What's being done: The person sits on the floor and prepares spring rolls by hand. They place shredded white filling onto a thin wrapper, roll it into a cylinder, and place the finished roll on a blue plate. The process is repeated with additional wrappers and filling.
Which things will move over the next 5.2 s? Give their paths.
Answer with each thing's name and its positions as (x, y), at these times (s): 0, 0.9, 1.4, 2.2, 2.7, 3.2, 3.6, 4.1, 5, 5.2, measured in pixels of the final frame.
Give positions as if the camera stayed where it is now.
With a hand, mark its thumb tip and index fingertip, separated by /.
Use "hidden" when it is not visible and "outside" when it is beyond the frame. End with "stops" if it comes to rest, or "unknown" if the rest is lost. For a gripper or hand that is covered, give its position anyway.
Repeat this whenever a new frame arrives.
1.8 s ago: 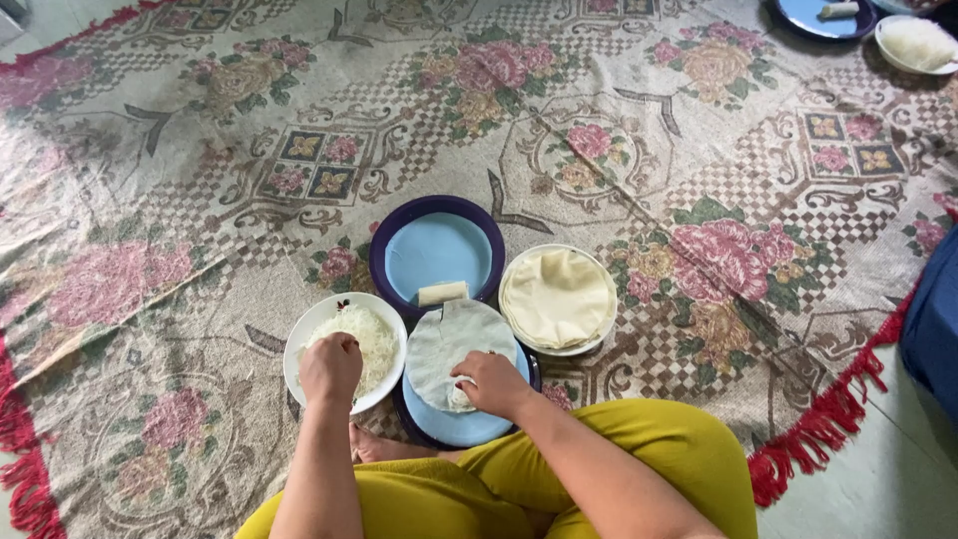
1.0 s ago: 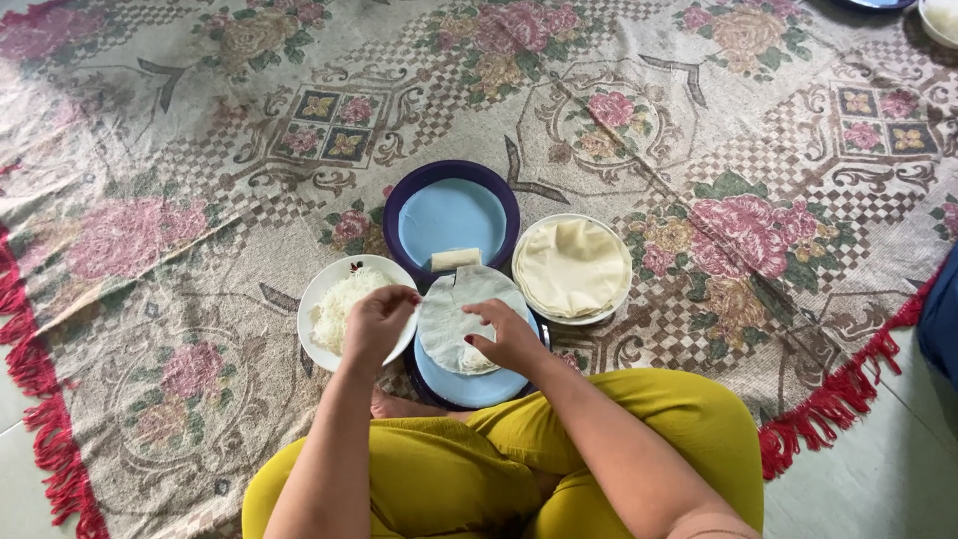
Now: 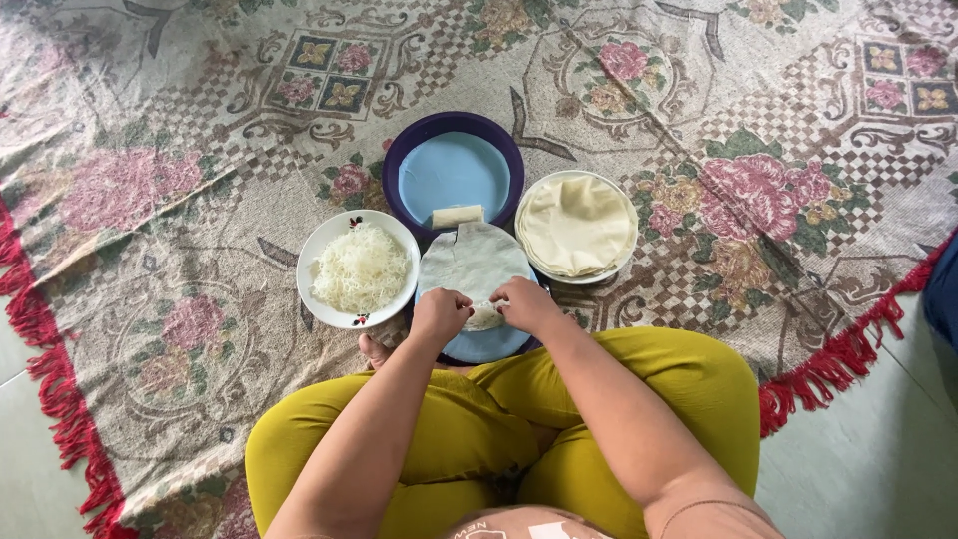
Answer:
left hand: (469, 311)/(469, 308) (464, 314)/(459, 314) (450, 313)/(447, 316) (379, 287)/(379, 290) (371, 277)/(371, 276) (368, 253)/(366, 245) (424, 260)/(426, 252) (464, 282)/(471, 277) (436, 299)/(437, 298) (444, 288)/(435, 269)
right hand: (497, 306)/(490, 302) (484, 318)/(478, 307) (477, 311)/(480, 313) (476, 304)/(478, 308) (474, 303)/(475, 306) (475, 299)/(474, 300) (474, 297)/(470, 266) (483, 299)/(480, 295) (504, 303)/(489, 298) (497, 298)/(486, 296)

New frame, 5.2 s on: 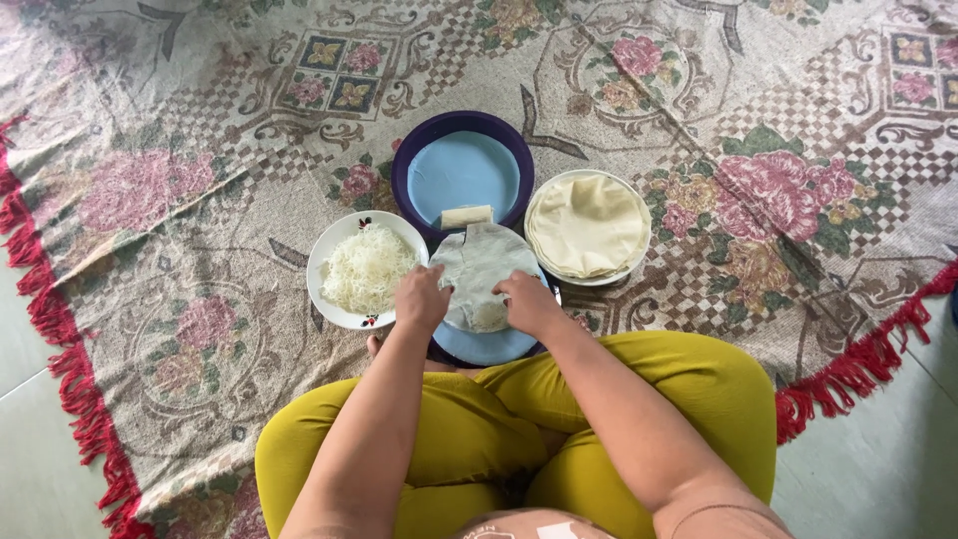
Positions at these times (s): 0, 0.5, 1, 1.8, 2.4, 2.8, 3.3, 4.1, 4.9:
left hand: (450, 287)/(441, 268) (453, 285)/(447, 288) (481, 292)/(482, 287) (468, 305)/(448, 312) (465, 304)/(452, 306) (462, 309)/(454, 312) (462, 309)/(454, 309) (454, 306)/(452, 305) (473, 303)/(480, 300)
right hand: (504, 297)/(493, 295) (498, 298)/(492, 293) (503, 296)/(490, 276) (511, 301)/(493, 293) (508, 296)/(494, 289) (511, 293)/(497, 286) (518, 297)/(501, 291) (523, 304)/(501, 293) (521, 310)/(498, 304)

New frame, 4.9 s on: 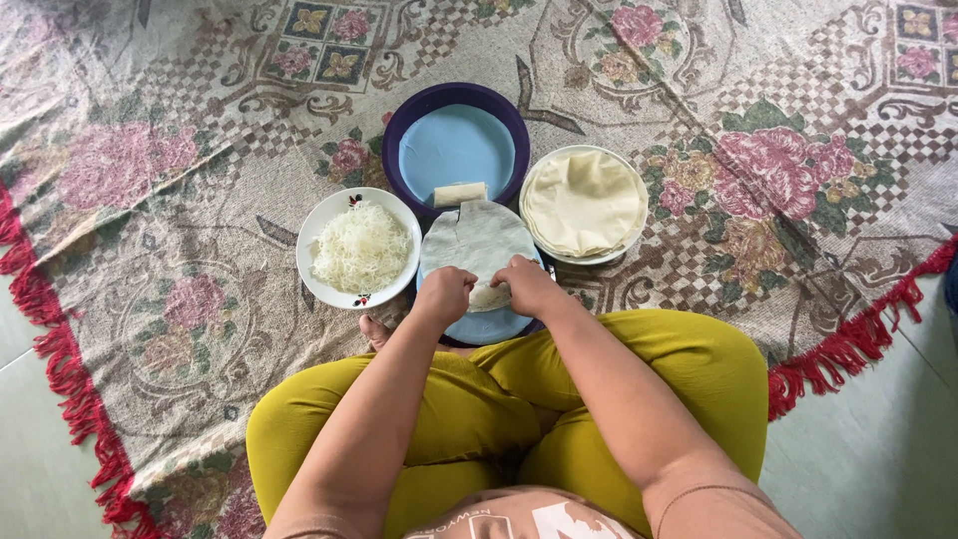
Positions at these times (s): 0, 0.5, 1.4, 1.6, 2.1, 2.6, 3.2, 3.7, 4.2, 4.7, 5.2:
left hand: (467, 285)/(475, 283) (471, 306)/(475, 279) (427, 276)/(421, 255) (398, 264)/(389, 252) (387, 274)/(379, 269) (383, 265)/(383, 265) (382, 269)/(378, 258) (372, 247)/(373, 248) (345, 220)/(342, 212) (414, 231)/(420, 224) (466, 281)/(473, 280)
right hand: (516, 293)/(493, 287) (496, 305)/(493, 281) (483, 297)/(483, 266) (485, 296)/(487, 269) (492, 312)/(484, 272) (489, 307)/(484, 268) (485, 297)/(484, 265) (482, 288)/(479, 258) (480, 282)/(477, 252) (482, 275)/(476, 238) (496, 279)/(487, 268)

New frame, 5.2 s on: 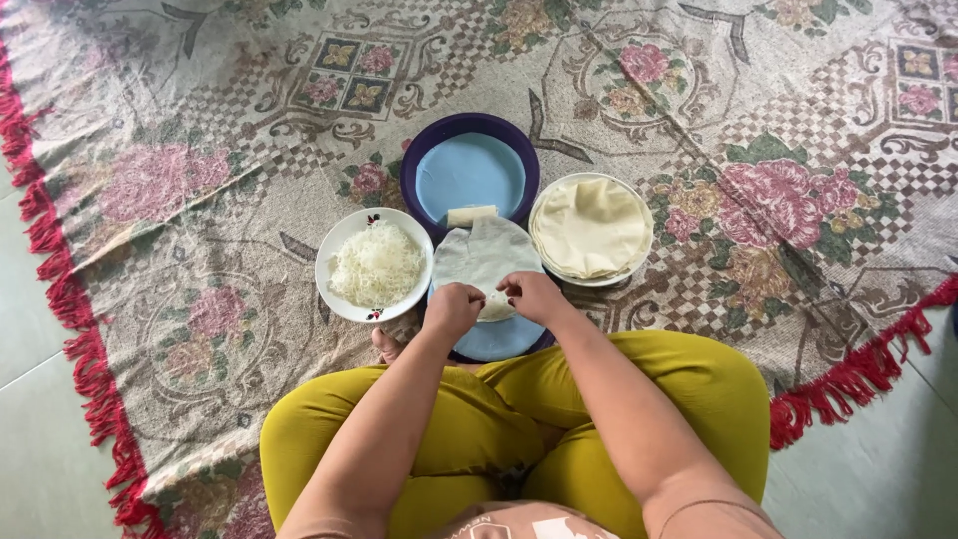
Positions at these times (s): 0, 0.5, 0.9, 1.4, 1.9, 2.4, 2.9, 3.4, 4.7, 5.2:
left hand: (478, 301)/(484, 301) (470, 303)/(475, 297) (466, 309)/(487, 292) (470, 316)/(480, 289) (471, 315)/(475, 301) (476, 315)/(477, 302) (375, 263)/(372, 252) (386, 279)/(388, 275) (488, 282)/(491, 278) (465, 308)/(467, 299)
right hand: (507, 300)/(499, 289) (519, 285)/(496, 279) (512, 299)/(490, 294) (493, 322)/(491, 297) (496, 316)/(492, 294) (490, 317)/(488, 297) (488, 292)/(492, 280) (493, 289)/(491, 275) (512, 278)/(501, 269) (500, 315)/(494, 291)

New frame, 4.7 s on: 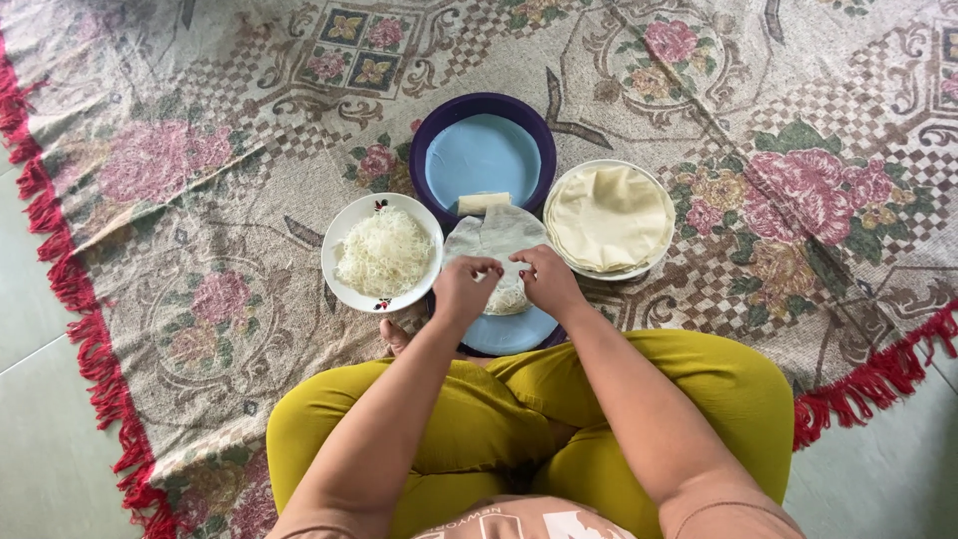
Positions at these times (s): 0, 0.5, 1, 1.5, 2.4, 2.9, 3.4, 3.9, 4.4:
left hand: (497, 274)/(500, 270) (473, 299)/(475, 289) (484, 307)/(487, 294) (482, 304)/(484, 293) (492, 312)/(499, 284) (498, 311)/(502, 287) (470, 274)/(464, 253) (411, 277)/(405, 275) (385, 243)/(386, 240)
right hand: (522, 270)/(511, 260) (509, 307)/(502, 282) (509, 303)/(508, 291) (511, 302)/(508, 288) (526, 290)/(518, 287) (518, 300)/(516, 286) (522, 280)/(516, 276) (516, 275)/(513, 273) (512, 274)/(510, 274)

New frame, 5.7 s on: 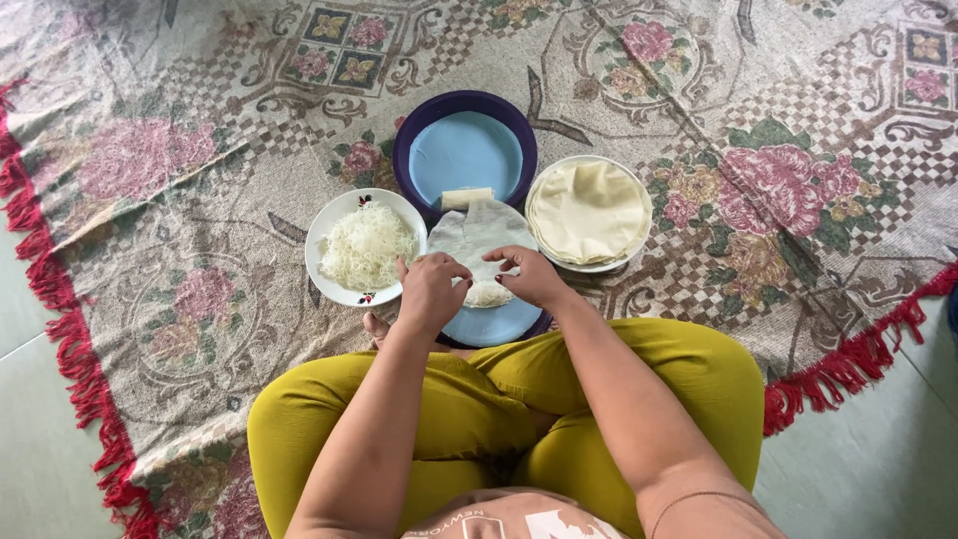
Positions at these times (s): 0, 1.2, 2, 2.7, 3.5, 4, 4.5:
left hand: (466, 278)/(468, 276) (457, 294)/(475, 281) (462, 294)/(472, 289) (374, 269)/(376, 269) (365, 228)/(366, 227) (450, 256)/(453, 246) (483, 282)/(489, 264)
right hand: (498, 276)/(486, 257) (516, 290)/(496, 285) (489, 306)/(483, 287) (491, 274)/(488, 257) (492, 271)/(488, 255) (478, 272)/(475, 247) (495, 286)/(489, 271)

